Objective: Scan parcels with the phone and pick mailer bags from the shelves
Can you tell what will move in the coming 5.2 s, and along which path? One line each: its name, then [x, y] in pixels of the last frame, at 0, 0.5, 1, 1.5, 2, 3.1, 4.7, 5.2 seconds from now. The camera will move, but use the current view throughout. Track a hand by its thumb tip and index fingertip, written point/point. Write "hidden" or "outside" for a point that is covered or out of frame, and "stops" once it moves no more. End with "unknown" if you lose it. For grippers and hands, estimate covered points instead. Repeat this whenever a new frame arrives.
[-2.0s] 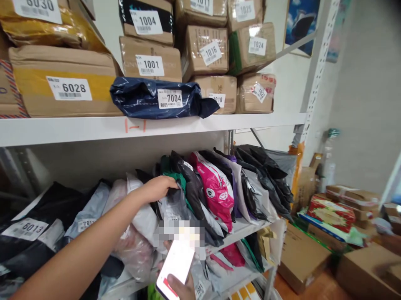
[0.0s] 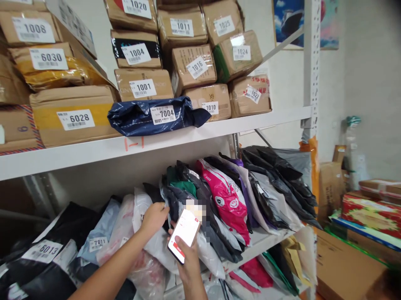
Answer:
smartphone: [184, 232] [185, 239] [184, 246] outside outside outside outside outside
light grey mailer bag labeled 7028: [155, 238] [152, 232] [133, 277] [135, 272] [137, 271] [140, 268] [126, 282] outside
left hand: [167, 206]/[166, 217] [160, 211]/[156, 216] outside outside outside outside/[100, 290] outside unknown
right hand: [176, 236]/[181, 223] [178, 246]/[180, 228] [176, 258]/[177, 239] outside outside outside outside outside

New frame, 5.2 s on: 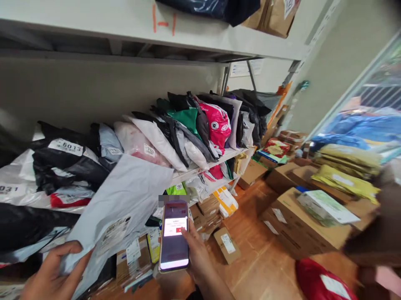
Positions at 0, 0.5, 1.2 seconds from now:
smartphone: [174, 236] outside hidden
light grey mailer bag labeled 7028: [144, 209] [143, 248] outside
right hand: [182, 227]/[178, 217] outside/[185, 295] unknown

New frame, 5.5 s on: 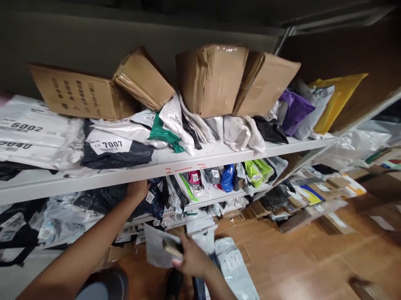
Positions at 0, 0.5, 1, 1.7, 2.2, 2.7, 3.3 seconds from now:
smartphone: [173, 249] hidden hidden [164, 227] [166, 225] [195, 248] [239, 284]
light grey mailer bag labeled 7028: [160, 247] [159, 226] [163, 229] [159, 231] [160, 230] [177, 240] [198, 252]
left hand: [150, 182]/[147, 173] [151, 182]/[161, 181] [157, 184]/[159, 183] [154, 188]/[161, 192] [152, 189]/[157, 198] [157, 185]/[160, 188] [167, 221]/[173, 217]
right hand: [176, 264]/[173, 230] [164, 226]/[171, 193] [171, 228]/[174, 193] [167, 239]/[172, 205] [169, 239]/[173, 205] unknown

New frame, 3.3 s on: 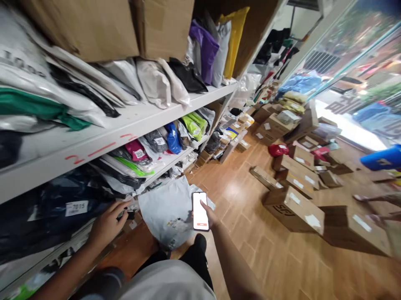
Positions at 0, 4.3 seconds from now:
smartphone: [200, 211] [272, 235]
right hand: [199, 200]/[194, 208] [271, 218]/[260, 221]

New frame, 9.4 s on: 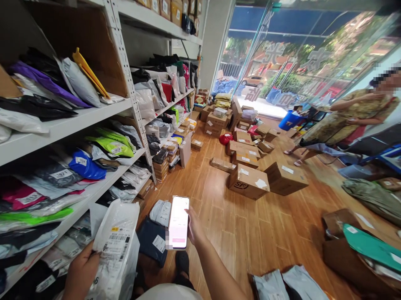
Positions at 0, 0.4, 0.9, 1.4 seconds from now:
light grey mailer bag labeled 7028: [125, 262] [127, 264] [132, 255] [132, 260]
white plastic mailer bag labeled 7016: [115, 246] [117, 243] [123, 234] [132, 226]
left hand: [97, 250]/[103, 241] [101, 247]/[105, 241] [105, 239]/[111, 231] [116, 231]/[121, 222]

